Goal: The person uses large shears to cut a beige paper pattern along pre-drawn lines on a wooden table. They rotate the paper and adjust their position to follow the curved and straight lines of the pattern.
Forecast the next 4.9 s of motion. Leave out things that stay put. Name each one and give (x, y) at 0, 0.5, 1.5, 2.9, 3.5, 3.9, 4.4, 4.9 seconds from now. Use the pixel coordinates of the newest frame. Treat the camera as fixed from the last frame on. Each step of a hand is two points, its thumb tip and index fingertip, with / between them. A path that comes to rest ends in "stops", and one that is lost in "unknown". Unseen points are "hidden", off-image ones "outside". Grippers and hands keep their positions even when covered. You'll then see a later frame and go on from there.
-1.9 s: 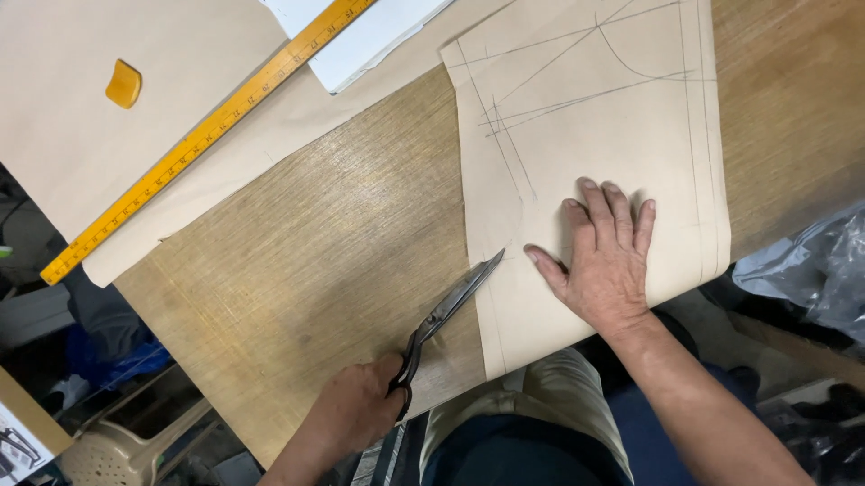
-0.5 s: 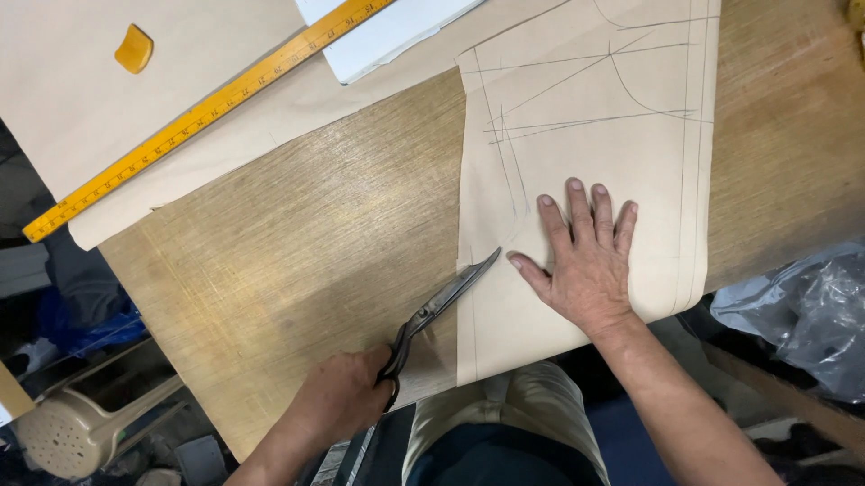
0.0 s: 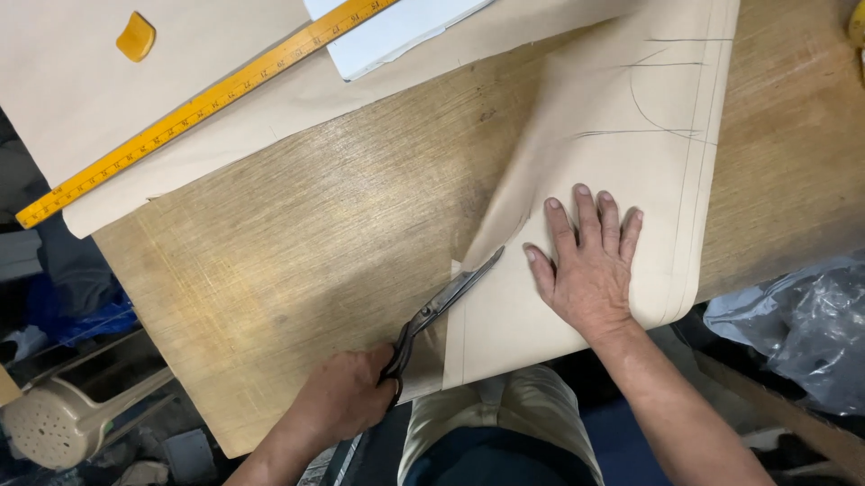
large metal shears with black handles: (430, 311) (431, 313) (437, 319) (450, 323) (462, 325) (471, 325) (483, 327) (490, 324)
left hand: (387, 381)/(380, 384) (391, 386)/(379, 388) (395, 398)/(389, 394) (428, 395)/(412, 397) (446, 397)/(441, 399) (459, 403)/(464, 395) (479, 403)/(487, 390) (491, 401)/(505, 385)
right hand: (529, 249)/(554, 213) (515, 197)/(536, 158) (519, 188)/(529, 147) (516, 192)/(530, 146) stops

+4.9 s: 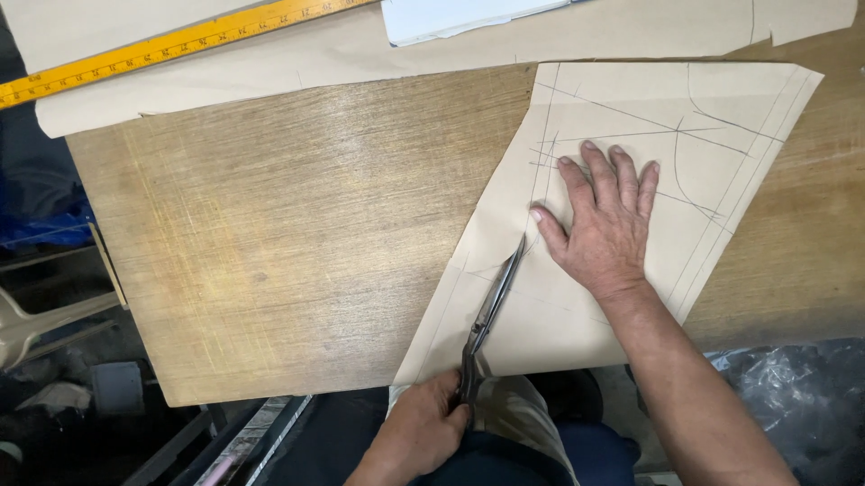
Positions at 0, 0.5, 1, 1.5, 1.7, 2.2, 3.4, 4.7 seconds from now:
large metal shears with black handles: (477, 331) (487, 327) (495, 320) (504, 316) (506, 314) (515, 301) (525, 268) (528, 253)
left hand: (462, 408)/(479, 395) (475, 406)/(490, 391) (487, 399)/(504, 386) (500, 393)/(516, 383) (504, 393)/(522, 381) (519, 380)/(533, 368) (533, 348)/(543, 330) (532, 333)/(540, 324)
right hand: (533, 209)/(564, 163) (546, 202)/(563, 163) (552, 200)/(563, 163) (555, 201)/(564, 162) (556, 200)/(563, 163) (560, 199)/(566, 160) (570, 180)/(577, 142) (566, 147)/(572, 102)

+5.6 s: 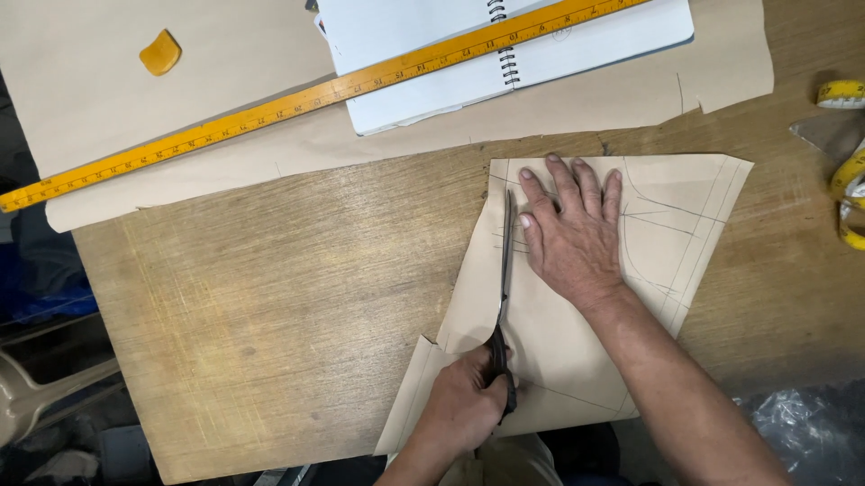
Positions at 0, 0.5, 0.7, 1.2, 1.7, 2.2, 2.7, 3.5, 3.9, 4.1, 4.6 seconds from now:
large metal shears with black handles: (503, 302) (501, 288) (500, 283) (500, 272) (499, 265) (262, 368) (298, 369) (257, 305) (135, 405) (254, 391) (150, 421)
beige paper pattern with drawn lines: (568, 306) (570, 304) (571, 305) (573, 303) (573, 301) (579, 317) (549, 306) (435, 354) (409, 342) (400, 321) (430, 311)
long curved beige paper scrap: hidden hidden hidden hidden hidden (264, 352) (190, 404) (190, 404) (190, 404) (187, 367) (104, 455)
left hand: (505, 378)/(518, 372) (501, 367)/(520, 354) (502, 360)/(520, 349) (503, 345)/(519, 338) (498, 341)/(514, 327) (312, 427)/(307, 406) (317, 448)/(314, 418) (243, 367)/(227, 346) (144, 457)/(130, 448) (215, 434)/(210, 411) outside/(123, 477)
right hand: (524, 219)/(524, 177) (523, 214)/(528, 167) (523, 214)/(526, 165) (523, 214)/(527, 163) (521, 213)/(527, 162) (516, 233)/(539, 187) (450, 287)/(453, 239) (417, 377)/(468, 336) (371, 328)/(410, 272) (376, 316)/(408, 255) (410, 318)/(424, 253)

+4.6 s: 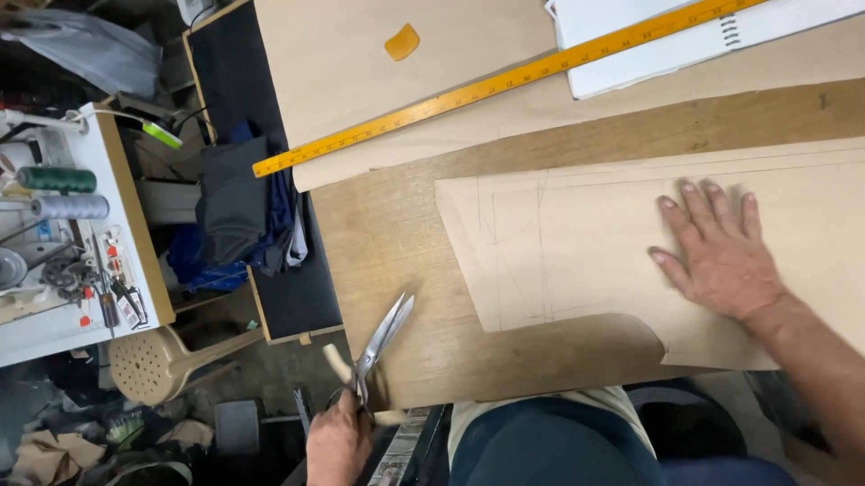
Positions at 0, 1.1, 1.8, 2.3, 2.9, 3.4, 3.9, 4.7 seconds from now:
large metal shears with black handles: (368, 359) (405, 289) (407, 291) (410, 294) (418, 296) (424, 300) (435, 304) (453, 311)
beige paper pattern with drawn lines: (669, 250) (584, 237) stops
left hand: (362, 414)/(351, 403) (361, 327)/(359, 326) (360, 334)/(352, 331) (367, 337)/(359, 339) (382, 342)/(377, 346) (391, 349)/(388, 352) (410, 357)/(419, 356) (441, 365)/(453, 360)
right hand: (649, 257)/(660, 200) (478, 278)/(511, 218) (479, 278)/(511, 218) (479, 278)/(511, 218) (478, 280)/(511, 218) (478, 280)/(511, 216) (478, 279)/(510, 217) (487, 270)/(510, 219)

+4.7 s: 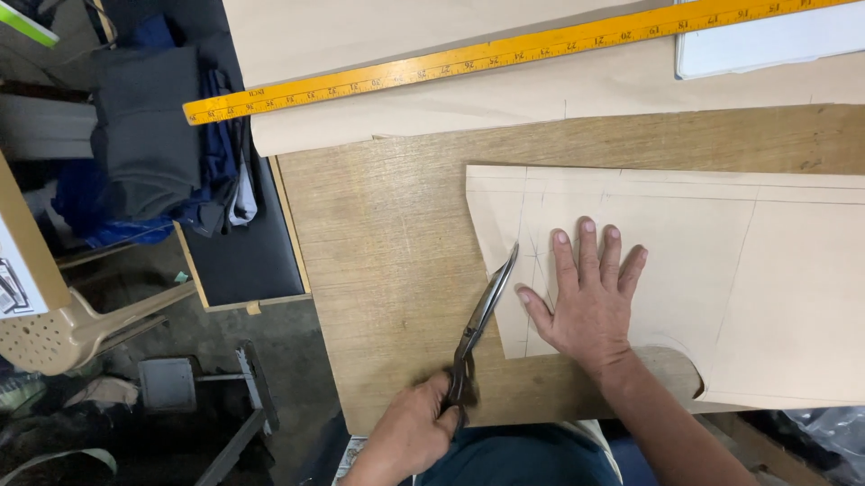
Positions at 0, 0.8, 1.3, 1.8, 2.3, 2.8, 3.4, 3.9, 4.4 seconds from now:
large metal shears with black handles: (469, 336) (469, 333) (483, 336) (490, 334) (501, 327) (508, 316) (514, 301) (517, 285) (475, 279)
beige paper pattern with drawn lines: (672, 277) (673, 278) (674, 279) (675, 279) (675, 278) (673, 281) (676, 278) (680, 279) (735, 292)
small wedge-shaped beige paper scrap: hidden hidden hidden hidden hidden hidden hidden (493, 217) (441, 208)
left hand: (457, 411)/(468, 398) (455, 409)/(458, 403) (476, 415)/(491, 399) (489, 411)/(504, 396) (503, 406)/(521, 400) (513, 394)/(531, 392) (518, 377)/(536, 378) (527, 360)/(539, 352) (490, 345)/(500, 335)
right hand: (517, 289)/(561, 232) (506, 301)/(551, 233) (509, 299)/(552, 234) (528, 284)/(555, 234) (530, 285)/(559, 232) (533, 284)/(558, 234) (534, 283)/(559, 232) (534, 284)/(558, 233) (536, 292)/(561, 240)

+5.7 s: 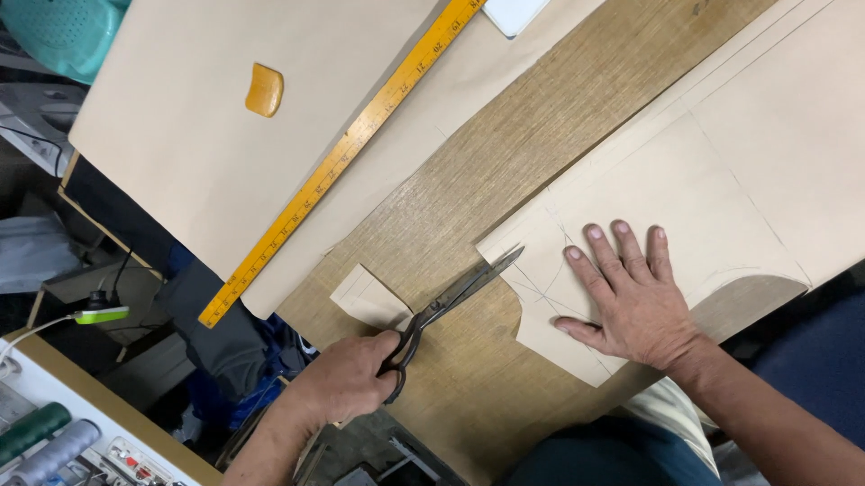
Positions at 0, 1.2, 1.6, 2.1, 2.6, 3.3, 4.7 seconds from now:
large metal shears with black handles: (432, 311) (433, 307) (447, 300) (456, 294) (460, 289) (464, 287) (527, 316)
beige paper pattern with drawn lines: (689, 203) (690, 203) (692, 204) (696, 202) (696, 199) (699, 201) (757, 180)
left hand: (400, 373)/(386, 372) (392, 369)/(381, 371) (408, 363)/(396, 364) (413, 358)/(399, 357) (419, 351)/(404, 353) (422, 348)/(408, 350) (546, 389)/(527, 389)
right hand: (551, 328)/(570, 249) (553, 327)/(572, 249) (554, 328)/(572, 249) (555, 327)/(578, 245) (569, 270)/(578, 222) (570, 245)/(577, 201) (598, 204)/(585, 180)

